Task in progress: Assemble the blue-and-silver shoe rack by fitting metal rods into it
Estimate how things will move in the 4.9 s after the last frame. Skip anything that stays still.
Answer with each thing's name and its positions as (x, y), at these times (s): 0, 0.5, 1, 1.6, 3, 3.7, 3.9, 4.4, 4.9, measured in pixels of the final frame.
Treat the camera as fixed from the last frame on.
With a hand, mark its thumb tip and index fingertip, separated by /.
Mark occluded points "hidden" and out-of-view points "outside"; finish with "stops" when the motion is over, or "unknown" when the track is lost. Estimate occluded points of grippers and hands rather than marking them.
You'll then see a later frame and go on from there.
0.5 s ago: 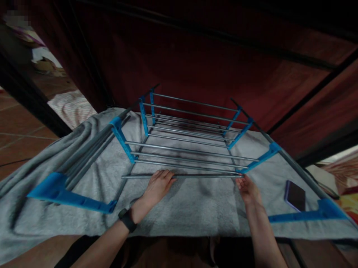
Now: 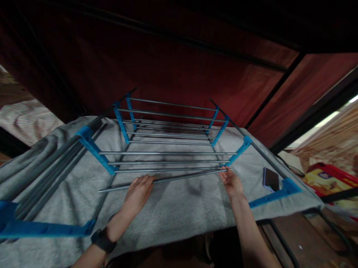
silver metal rod: (167, 179) (172, 174) (174, 181) (174, 170) (179, 172) (172, 170) stops
left hand: (150, 184)/(155, 182) (117, 181)/(118, 180) (114, 187)/(107, 183) (98, 171)/(90, 176) (107, 164)/(94, 167) (103, 170)/(98, 174) (105, 172)/(104, 172) (107, 181)/(105, 175) (110, 178)/(107, 172)
right hand: (227, 169)/(228, 168) (235, 168)/(236, 170) (234, 174)/(235, 175) (237, 166)/(238, 167) unknown

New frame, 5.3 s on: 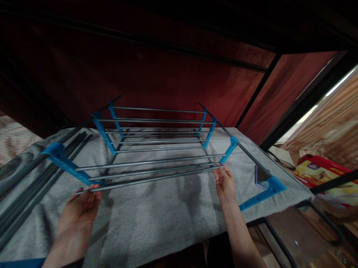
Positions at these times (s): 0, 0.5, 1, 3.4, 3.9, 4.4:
silver metal rod: (158, 178) (158, 179) (158, 179) (176, 191) (181, 192) (171, 193)
left hand: (94, 193)/(84, 190) (92, 194)/(81, 190) (91, 194)/(81, 188) (123, 207)/(125, 199) (122, 207)/(125, 198) (105, 205)/(110, 197)

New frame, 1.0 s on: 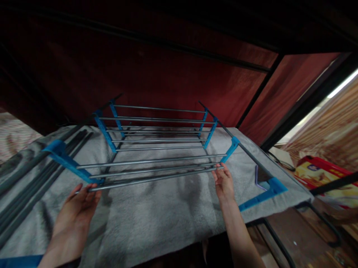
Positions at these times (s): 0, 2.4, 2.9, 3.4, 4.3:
silver metal rod: (158, 178) (176, 190) (180, 191) (171, 192) (161, 185)
left hand: (91, 192)/(81, 186) (122, 205)/(125, 197) (122, 205)/(125, 197) (105, 203)/(110, 195) (97, 197)/(90, 196)

